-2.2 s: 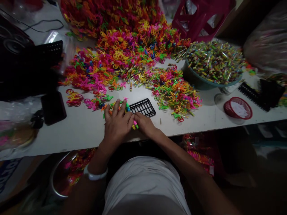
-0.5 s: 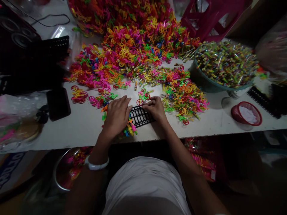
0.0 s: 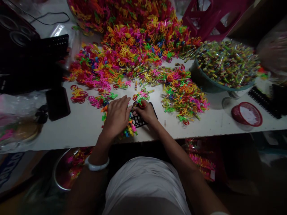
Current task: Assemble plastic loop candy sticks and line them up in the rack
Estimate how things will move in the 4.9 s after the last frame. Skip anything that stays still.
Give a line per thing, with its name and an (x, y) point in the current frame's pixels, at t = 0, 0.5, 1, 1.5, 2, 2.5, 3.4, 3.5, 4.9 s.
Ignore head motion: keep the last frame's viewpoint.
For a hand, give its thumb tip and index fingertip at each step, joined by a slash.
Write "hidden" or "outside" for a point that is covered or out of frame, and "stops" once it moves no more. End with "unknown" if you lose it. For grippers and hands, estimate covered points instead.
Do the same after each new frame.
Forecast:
green candy stick with red loops: (138, 103) (132, 108) (129, 113) (130, 111) (130, 108) (131, 110) (129, 110) (130, 110) hidden
pink and green loop candy stick: (145, 94) (145, 94) (145, 94) (145, 94) (145, 94) (145, 94) (146, 96) (145, 97) (135, 106)
left hand: (131, 107)/(131, 98) (135, 108)/(133, 98) (134, 107)/(131, 92) (133, 103)/(130, 99) (128, 100)/(130, 102) (133, 103)/(134, 100) (132, 100)/(132, 101) (132, 100)/(132, 101) (134, 102)/(134, 98)
right hand: (134, 107)/(135, 105) (134, 111)/(130, 108) (135, 111)/(130, 106) (135, 111)/(131, 106) (133, 111)/(130, 106) (135, 111)/(129, 107) (143, 104)/(145, 101) (143, 105)/(144, 102) (137, 108)/(133, 106)

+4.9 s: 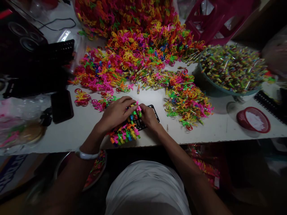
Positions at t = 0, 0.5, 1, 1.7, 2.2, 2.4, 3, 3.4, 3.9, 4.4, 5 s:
black plastic slotted rack: (139, 121) (139, 121) (140, 117) (139, 116) (139, 116) (139, 115) (140, 112) (141, 112) (141, 114) (140, 113) (142, 112)
green, orange and pink loop candy stick: hidden hidden hidden (166, 87) (150, 114) (150, 113) (143, 122) (139, 122) hidden hidden hidden
orange and yellow loop candy stick: hidden hidden hidden hidden hidden (165, 104) (165, 104) (165, 104) (166, 105) (155, 117) (145, 124)
left hand: (137, 106)/(137, 102) (135, 106)/(135, 99) (141, 118)/(139, 104) (140, 114)/(138, 102) (139, 115)/(140, 104) (139, 116)/(139, 104) (134, 119)/(141, 114) (136, 118)/(139, 113) (139, 117)/(143, 109) (138, 117)/(140, 107) (145, 118)/(143, 109)

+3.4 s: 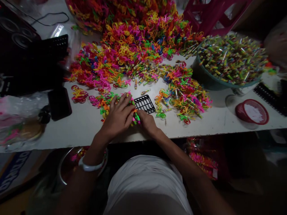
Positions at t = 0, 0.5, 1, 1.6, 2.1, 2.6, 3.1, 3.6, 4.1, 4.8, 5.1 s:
black plastic slotted rack: (137, 107) (138, 109) (136, 108) (139, 106) (139, 108) (139, 120) (136, 119) (137, 118) (138, 117) (138, 117) (139, 115)
orange and yellow loop candy stick: (161, 98) (162, 98) (150, 110) (141, 118) (140, 121) hidden hidden hidden hidden hidden hidden
green and yellow loop candy stick: (161, 112) (161, 112) (161, 112) (161, 112) (163, 112) (148, 103) (142, 104) (138, 108) hidden hidden hidden
green candy stick with blue and yellow loops: hidden hidden (164, 95) (164, 95) (164, 95) (164, 95) (164, 95) (164, 95) (157, 97) (148, 112) (145, 120)
left hand: (132, 113)/(135, 109) (135, 112)/(139, 104) (135, 112)/(137, 102) (142, 113)/(140, 103) (139, 108)/(139, 105) (138, 107)/(136, 96) (136, 102)/(137, 95) (138, 103)/(139, 95) (139, 103)/(141, 99) (140, 110)/(142, 102) (140, 111)/(143, 103)
right hand: (137, 119)/(132, 113) (161, 103)/(161, 101) (143, 113)/(142, 110) (139, 115)/(136, 114) (166, 112)/(162, 109) (144, 108)/(145, 105) (139, 108)/(139, 106) (139, 111)/(136, 109) (154, 103)/(155, 103) (143, 117)/(143, 116) (144, 126)/(139, 120)

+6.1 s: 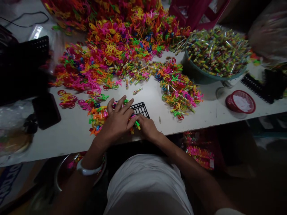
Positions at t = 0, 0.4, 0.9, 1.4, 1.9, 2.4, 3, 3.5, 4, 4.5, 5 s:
black plastic slotted rack: (134, 113) (134, 115) (134, 116) (134, 117) (130, 119) (131, 118) (130, 119) (130, 119) (132, 117) stops
pink candy stick with green loops: hidden hidden hidden (165, 92) (137, 103) hidden hidden hidden hidden hidden hidden
orange and green loop candy stick: hidden hidden hidden hidden hidden (142, 85) (145, 87) (138, 105) hidden hidden hidden
green candy stick with yellow loops: hidden hidden hidden hidden hidden hidden hidden hidden (163, 102) (145, 108) (181, 93)
left hand: (137, 117)/(135, 114) (136, 117)/(134, 113) (136, 116)/(135, 114) (137, 118)/(136, 115) (131, 104)/(130, 96) (134, 106)/(135, 99) (134, 106)/(135, 99) (135, 106)/(135, 95) (135, 106)/(136, 96) (135, 110)/(137, 100) (137, 113)/(139, 103)
right hand: (136, 123)/(133, 120) (154, 111)/(150, 108) (166, 92)/(165, 88) (163, 93)/(164, 93) (135, 107)/(134, 104) (144, 93)/(140, 91) (148, 90)/(147, 90) (138, 108)/(135, 105) (168, 101)/(169, 100) (150, 112)/(149, 107) (168, 97)/(168, 95)

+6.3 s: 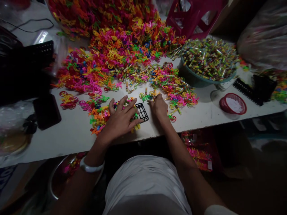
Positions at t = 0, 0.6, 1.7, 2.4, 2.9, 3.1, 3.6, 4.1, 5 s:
green candy stick with blue loop: (145, 96) (145, 96) (146, 96) (143, 118) (141, 124) (140, 124) hidden hidden hidden
yellow and orange loop candy stick: (154, 96) (144, 106) (133, 106) hidden hidden hidden hidden hidden hidden
green candy stick with red loops: (171, 118) (171, 118) (171, 118) (171, 118) (171, 118) (171, 118) (171, 118) (154, 104) (145, 104)
left hand: (141, 120)/(139, 114) (138, 108)/(137, 98) (137, 103)/(134, 96) (137, 113)/(136, 100) (141, 117)/(139, 110) (142, 117)/(139, 112) (139, 113)/(138, 107) (137, 116)/(136, 111) (139, 112)/(136, 94)
right hand: (152, 100)/(156, 98) (139, 107)/(138, 107) (152, 95)/(150, 96) (142, 123)/(140, 119) (139, 123)/(136, 119) (140, 123)/(136, 119) (158, 116)/(152, 110) (151, 109)/(150, 106) unknown

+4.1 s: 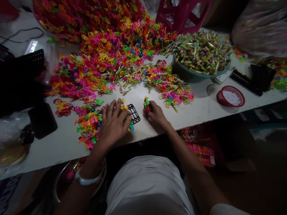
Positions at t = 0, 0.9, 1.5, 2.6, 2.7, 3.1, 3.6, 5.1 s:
green candy stick with red loops: (147, 105) (136, 105) (126, 106) hidden hidden hidden hidden hidden
yellow and green loop candy stick: hidden hidden (156, 105) (139, 117) (137, 120) (134, 123) hidden hidden
left hand: (130, 118)/(130, 113) (133, 114)/(127, 96) (134, 118)/(129, 103) (130, 118)/(129, 105) (130, 118)/(129, 105) (134, 120)/(134, 111) (132, 117)/(131, 113) (130, 109)/(129, 99)

